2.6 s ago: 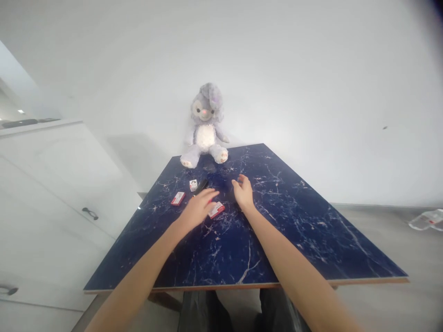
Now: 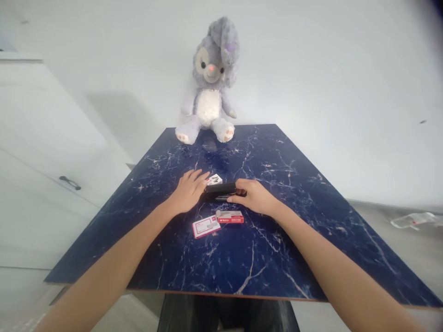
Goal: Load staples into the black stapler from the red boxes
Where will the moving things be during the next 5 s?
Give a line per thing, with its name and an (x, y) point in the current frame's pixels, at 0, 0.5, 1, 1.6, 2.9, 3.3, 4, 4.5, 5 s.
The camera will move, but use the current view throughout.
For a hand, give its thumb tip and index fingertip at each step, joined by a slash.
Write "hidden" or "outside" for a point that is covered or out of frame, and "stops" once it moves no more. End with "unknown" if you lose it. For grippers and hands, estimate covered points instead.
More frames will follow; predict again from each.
black stapler with orange button: (222, 190) (222, 191) (222, 190) (229, 187) (238, 195) (235, 192) (227, 192) stops
left hand: (204, 182)/(209, 174) (205, 183)/(207, 175) (208, 182)/(215, 168) (227, 192)/(232, 180) (226, 199)/(236, 189) (228, 183)/(233, 179) (223, 163)/(220, 175) (228, 172)/(228, 166) (221, 174)/(218, 156)
right hand: (229, 199)/(238, 198) (232, 199)/(241, 196) (231, 199)/(239, 196) (230, 200)/(240, 197) (240, 204)/(234, 186) (240, 197)/(233, 178) (239, 197)/(237, 196) (242, 194)/(240, 189) (235, 202)/(237, 194)

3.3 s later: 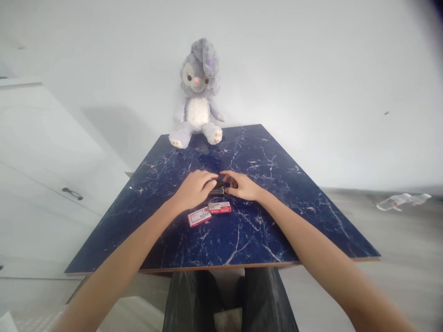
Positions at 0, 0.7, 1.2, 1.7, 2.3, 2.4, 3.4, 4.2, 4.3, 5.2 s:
black stapler with orange button: (221, 185) (216, 187) (214, 185) (210, 185) (202, 182) (201, 184) (198, 190) (200, 196) stops
red and white staple box: (219, 207) (219, 207) (219, 207) (219, 207) (219, 207) (219, 207) (224, 202) (222, 193) (221, 190) (207, 182)
left hand: (213, 178)/(218, 175) (209, 162)/(209, 173) (215, 170)/(216, 165) (208, 171)/(205, 157) (207, 188)/(206, 183) (206, 188)/(205, 183) (207, 195)/(203, 196) (211, 193)/(214, 183) (213, 197)/(215, 178) (203, 188)/(200, 172)
right hand: (227, 190)/(220, 174) (225, 190)/(224, 189) (227, 187)/(226, 183) (222, 194)/(224, 187) (227, 189)/(229, 188) (230, 188)/(231, 187) (231, 203)/(226, 208) (216, 203)/(217, 191) (215, 197)/(215, 182) (210, 191)/(209, 185)

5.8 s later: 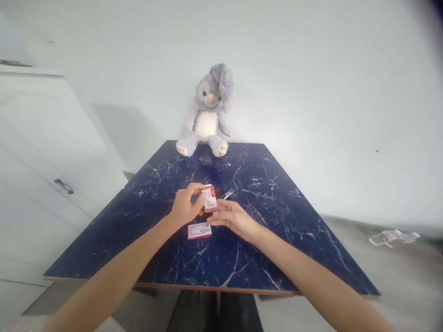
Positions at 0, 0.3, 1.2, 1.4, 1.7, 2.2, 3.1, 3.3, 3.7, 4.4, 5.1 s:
red and white staple box: (209, 198) (210, 189) (216, 196) (215, 197) (217, 199) (215, 200) (206, 187) (205, 186) (206, 187) (210, 193) (214, 201)
left hand: (204, 193)/(204, 188) (202, 182)/(202, 183) (213, 202)/(216, 190) (212, 202)/(215, 189) (214, 205)/(219, 189) (215, 204)/(220, 195) (204, 193)/(205, 182) (203, 191)/(205, 181) (204, 192)/(206, 181) (210, 195)/(210, 186) (218, 206)/(219, 198)
right hand: (214, 213)/(208, 204) (217, 214)/(214, 199) (232, 190)/(229, 186) (231, 189)/(229, 189) (232, 192)/(231, 190) (236, 188)/(234, 187) (232, 190)/(228, 189) (232, 189)/(229, 189) (229, 191)/(228, 192) (232, 191)/(227, 186) (225, 202)/(219, 194)

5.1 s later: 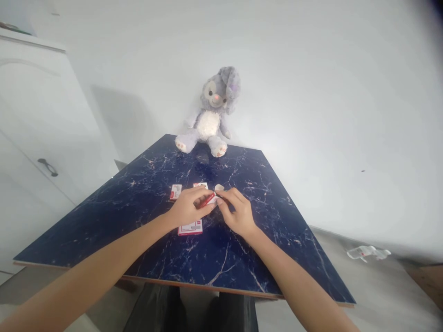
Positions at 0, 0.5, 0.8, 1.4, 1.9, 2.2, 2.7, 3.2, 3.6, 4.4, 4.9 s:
black stapler with orange button: (216, 204) (216, 204) (216, 204) (216, 204) (216, 204) (216, 204) (216, 204) (208, 200) (210, 198) (210, 194) (212, 197)
red and white staple box: (210, 199) (217, 198) (217, 201) (223, 205) (224, 204) (218, 198) (215, 190) (225, 225) stops
left hand: (213, 205)/(215, 197) (211, 203)/(212, 188) (213, 205)/(208, 201) (215, 207)/(216, 193) (213, 207)/(215, 195) (212, 206)/(215, 196) (207, 201)/(212, 189) (200, 215)/(210, 191) (202, 210)/(209, 190) (203, 202)/(205, 188) (207, 204)/(208, 190)
right hand: (221, 201)/(217, 193) (223, 198)/(225, 189) (222, 199)/(218, 197) (222, 202)/(222, 198) (223, 201)/(219, 199) (222, 200)/(219, 201) (218, 203)/(215, 195) (232, 195)/(231, 188) (231, 198)/(230, 187) (228, 203)/(228, 192) (228, 209)/(225, 194)

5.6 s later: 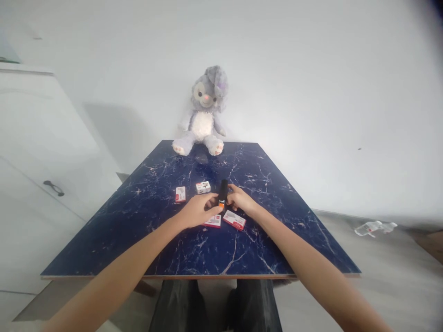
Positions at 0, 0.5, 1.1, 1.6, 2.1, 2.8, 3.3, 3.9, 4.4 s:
red and white staple box: (234, 219) (234, 219) (234, 219) (234, 219) (245, 233) (211, 207) (211, 208) stops
red and white staple box: (213, 220) (209, 200) (211, 213) stops
red and white staple box: (180, 194) (180, 194) (196, 188) hidden hidden (212, 201) stops
left hand: (222, 210)/(222, 199) (212, 209)/(211, 199) (201, 201)/(203, 180) (233, 234)/(240, 223) (242, 240)/(244, 236) (203, 197)/(204, 196) (211, 203)/(211, 197) (214, 217)/(210, 200) (204, 187)/(207, 187)
right hand: (229, 201)/(224, 188) (229, 197)/(235, 178) (229, 197)/(235, 176) (230, 196)/(233, 176) (231, 196)/(231, 176) (230, 197)/(227, 179) stops

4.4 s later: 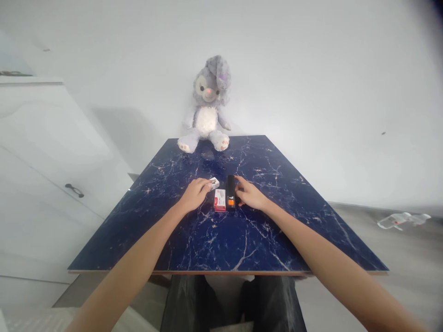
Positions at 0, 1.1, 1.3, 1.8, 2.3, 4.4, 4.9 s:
black stapler with orange button: (231, 192) (231, 192) (231, 192) (231, 192) (249, 183) (288, 168) (288, 168)
red and white staple box: (219, 207) (219, 207) (219, 207) (220, 205) (238, 196) (280, 176) (280, 176)
red and white staple box: (219, 209) (219, 209) (219, 209) (219, 209) (239, 199) (280, 180) (280, 180)
red and white staple box: (220, 197) (220, 197) (220, 197) (219, 198) (238, 189) (280, 170) (280, 170)
small white box with black print: (214, 183) (219, 184) (219, 183) (220, 185) (238, 178) (273, 162) (273, 162)
left hand: (210, 184)/(213, 183) (213, 186)/(215, 184) (214, 188)/(217, 186) (218, 216)/(216, 179) (241, 202)/(234, 173) unknown
right hand: (237, 193)/(232, 177) (236, 193)/(232, 177) (236, 192)/(232, 177) (236, 193)/(231, 177) (254, 173)/(248, 174) (252, 174)/(246, 172) (247, 182)/(246, 178)

